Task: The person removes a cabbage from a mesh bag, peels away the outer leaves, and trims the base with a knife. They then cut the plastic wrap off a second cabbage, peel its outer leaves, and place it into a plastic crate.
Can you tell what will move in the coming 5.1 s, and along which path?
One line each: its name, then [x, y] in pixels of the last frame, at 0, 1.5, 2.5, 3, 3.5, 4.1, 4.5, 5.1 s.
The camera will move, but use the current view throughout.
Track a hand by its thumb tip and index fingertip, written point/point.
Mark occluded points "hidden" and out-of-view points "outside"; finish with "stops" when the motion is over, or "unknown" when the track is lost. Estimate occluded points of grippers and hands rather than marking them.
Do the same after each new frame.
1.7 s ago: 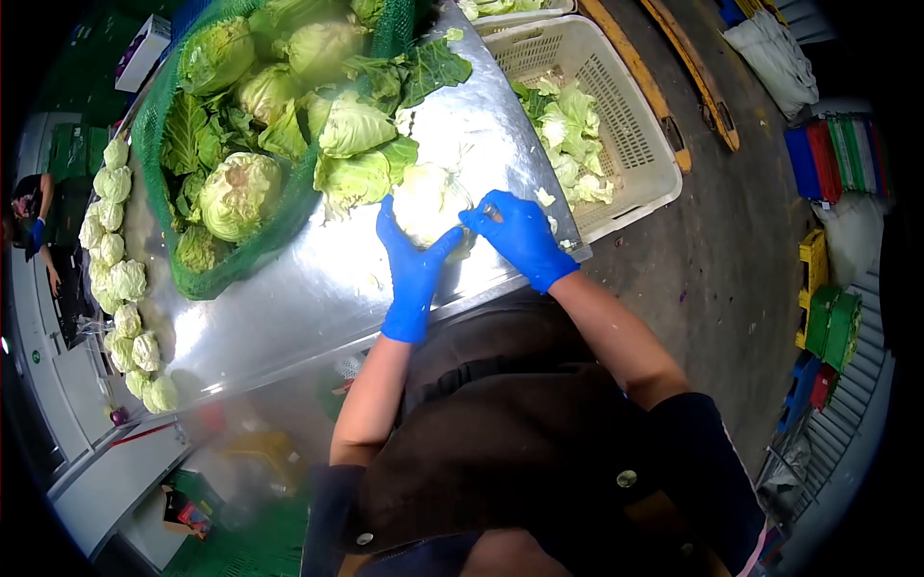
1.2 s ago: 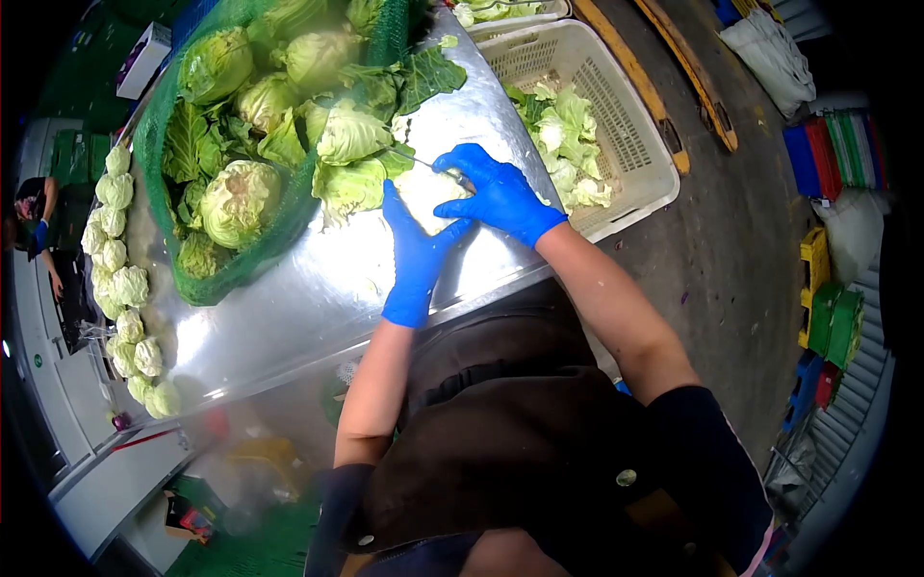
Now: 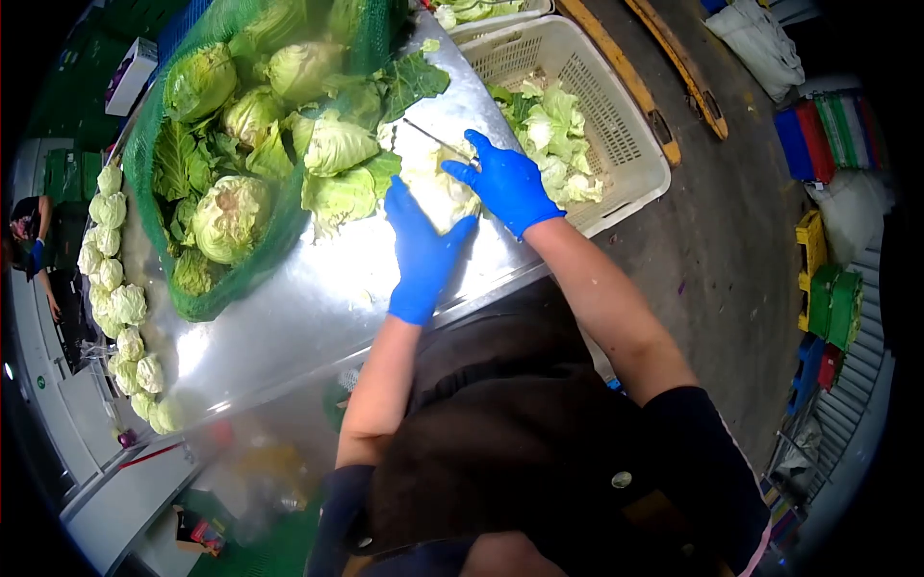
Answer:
small pale cabbage: [439, 192] [461, 215] [416, 240] [393, 240] [418, 241] [423, 205] [428, 197] [431, 242]
curved knife: [450, 147] hidden [465, 198] [448, 219] [439, 210] [429, 201] [434, 205] [443, 150]
left hand: [471, 224]/[399, 180] [477, 235]/[431, 180] [423, 255]/[386, 214] [349, 243]/[386, 218] [399, 277]/[430, 280] [454, 222]/[388, 189] [458, 219]/[395, 185] [450, 271]/[392, 220]
right hand: [456, 164]/[474, 138] [532, 188]/[534, 185] [443, 224]/[446, 197] [427, 250]/[424, 197] [428, 242]/[424, 203] [450, 218]/[451, 169] [454, 221]/[456, 175] [458, 169]/[466, 156]

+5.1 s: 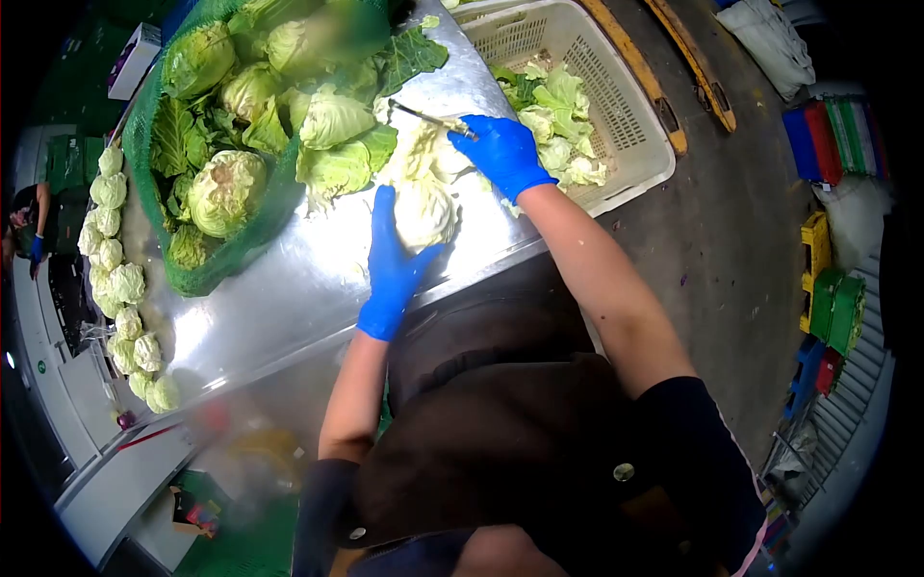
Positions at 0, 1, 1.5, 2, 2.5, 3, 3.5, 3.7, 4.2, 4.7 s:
small pale cabbage: [423, 213] [383, 238] [375, 236] [369, 236] [374, 234] [408, 214] [423, 211] [414, 215] [415, 209] [446, 213]
curved knife: [437, 121] [414, 127] [492, 134] [455, 183] [441, 233] [430, 159] [455, 127] [455, 124] [423, 171] [440, 177]
left hand: [442, 244]/[384, 191] [332, 229]/[367, 201] [335, 235]/[371, 201] [332, 240]/[367, 211] [346, 237]/[384, 212] [396, 259]/[367, 237] [408, 214]/[393, 190] [379, 213]/[402, 197] [443, 227]/[378, 188] [464, 229]/[418, 192]
right hand: [452, 140]/[462, 128] [418, 168]/[419, 129] [472, 143]/[478, 127] [455, 203]/[452, 185] [433, 249]/[427, 227] [426, 198]/[427, 178] [444, 165]/[441, 166] [450, 169]/[445, 156] [454, 217]/[438, 170] [474, 211]/[471, 177]

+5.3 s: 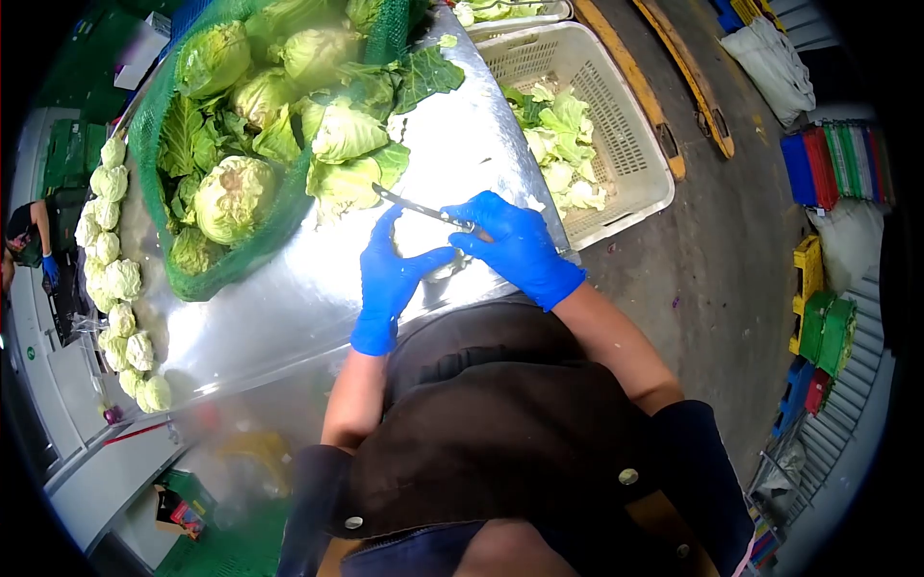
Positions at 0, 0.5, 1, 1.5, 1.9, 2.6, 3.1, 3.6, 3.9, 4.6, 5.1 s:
small pale cabbage: [429, 239] [363, 262] [257, 338] [196, 356] [284, 289] [401, 221] [404, 213] [405, 239] [411, 273] [379, 241] [388, 233]
curved knife: [429, 212] [385, 172] [413, 232] [388, 252] [391, 250] [408, 246] [406, 229] [405, 195] [447, 168] [424, 174] [454, 193]
left hand: [445, 250]/[407, 211] [312, 262]/[351, 229] [244, 354]/[252, 324] [193, 362]/[195, 337] [280, 301]/[278, 269] [432, 252]/[373, 217] [433, 243]/[379, 213] [435, 261]/[379, 223] [429, 299]/[379, 243] [351, 256]/[380, 220] [352, 271]/[368, 233]
right hand: [458, 244]/[455, 218] [409, 241]/[406, 184] [415, 264]/[413, 251] [394, 285]/[391, 271] [379, 267]/[378, 231] [433, 261]/[433, 215] [434, 243]/[429, 206] [418, 209]/[428, 186] [457, 190]/[467, 179] [416, 225]/[414, 188] [433, 221]/[408, 199]

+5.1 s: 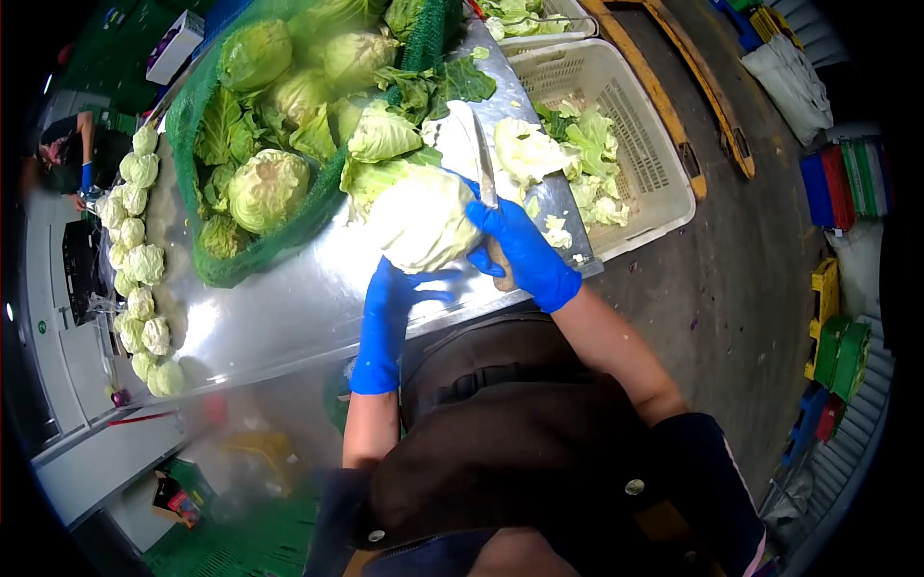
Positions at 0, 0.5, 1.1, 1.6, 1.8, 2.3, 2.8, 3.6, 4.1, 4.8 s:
small pale cabbage: [423, 219] [367, 248] [359, 269] [213, 335] [153, 331] hidden hidden hidden hidden hidden
curved knife: [487, 188] [502, 209] [481, 189] [513, 209] [492, 213] [485, 253] [500, 228] [399, 145] [434, 207] [541, 151]
large leafy cabbage: [269, 190] [269, 190] [269, 190] [269, 190] [269, 190] [269, 190] [272, 189] [370, 196] [376, 256] [377, 280]
broad loose cabbage leaf: [375, 177] [375, 177] [375, 177] [375, 177] [375, 177] [375, 177] [375, 177] [375, 177] [375, 177] [439, 152]
cone of curled cabbage leaves: [383, 134] [383, 134] [383, 134] [383, 134] [383, 134] [383, 134] [383, 134] hidden hidden [539, 114]
left hand: [385, 257]/[401, 225] [321, 276]/[361, 232] [338, 306]/[344, 253] [210, 362]/[217, 335] [175, 335]/[181, 306] [229, 237]/[230, 219] [235, 198]/[244, 194] [347, 243]/[326, 229] [335, 270]/[332, 258] [330, 305]/[304, 289]
right hand: [466, 211]/[442, 192] [494, 199]/[478, 204] [471, 217]/[471, 200] [500, 233]/[496, 222] [475, 244]/[473, 229] [477, 287]/[475, 268] [506, 260]/[501, 234] [381, 158]/[399, 125] [429, 240]/[428, 216] [520, 172]/[511, 169]

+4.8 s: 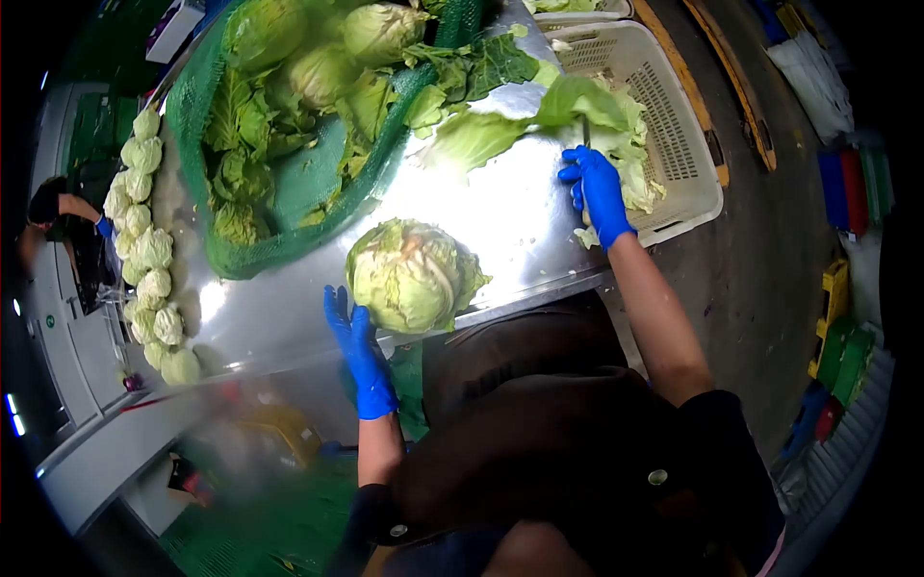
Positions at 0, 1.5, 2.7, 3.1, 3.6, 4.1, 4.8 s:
curved knife: [586, 144] [546, 216] [537, 204] [536, 196] [532, 202] stops
large leafy cabbage: [410, 277] [496, 201] [484, 209] [489, 210] [481, 226] [479, 227] hidden
broad loose cabbage leaf: [476, 138] [533, 112] stops
left hand: [363, 308]/[331, 287] [521, 223]/[449, 167] [508, 222]/[448, 177] [509, 226]/[446, 180] [489, 261]/[426, 207] [485, 263]/[421, 204] unknown
right hand: [563, 166]/[553, 161] [548, 230]/[554, 220] [549, 225]/[549, 216] [547, 222]/[543, 216] [545, 224]/[548, 224] stops

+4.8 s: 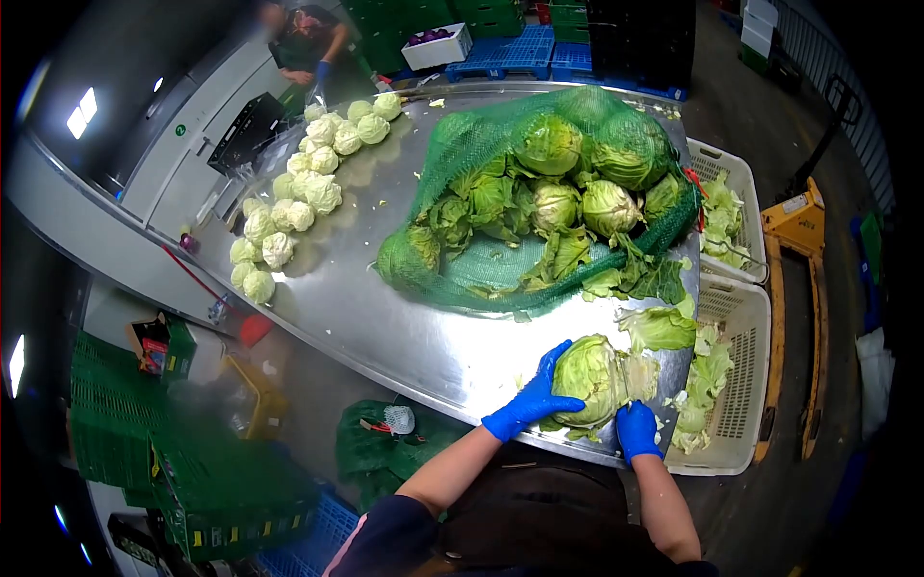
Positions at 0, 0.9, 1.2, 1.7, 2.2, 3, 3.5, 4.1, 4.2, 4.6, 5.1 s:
curved knife: [621, 389] [625, 386] [632, 383] [682, 358] [662, 368] [677, 355] [654, 342] [664, 353] [666, 362] [660, 334] [709, 371]
large leafy cabbage: hidden [596, 381] [546, 378] [558, 376] [623, 382] [623, 376] [635, 382] [633, 386] [631, 382] [643, 376] [627, 385]
cabbage stem-end slice: [640, 378] [640, 378] [649, 369] [684, 351] hidden hidden hidden hidden hidden hidden hidden
broad loose cabbage leaf: [660, 329] [660, 329] [660, 329] [696, 313] hidden hidden hidden hidden hidden hidden hidden
right hand: [625, 407]/[628, 411] [623, 407]/[626, 410] [628, 404]/[633, 406] [674, 375]/[675, 379] [657, 374]/[668, 363] [679, 369]/[677, 380] [654, 367]/[660, 339] [659, 370]/[671, 340] [653, 375]/[663, 344] [659, 354]/[660, 337] [698, 372]/[709, 365]

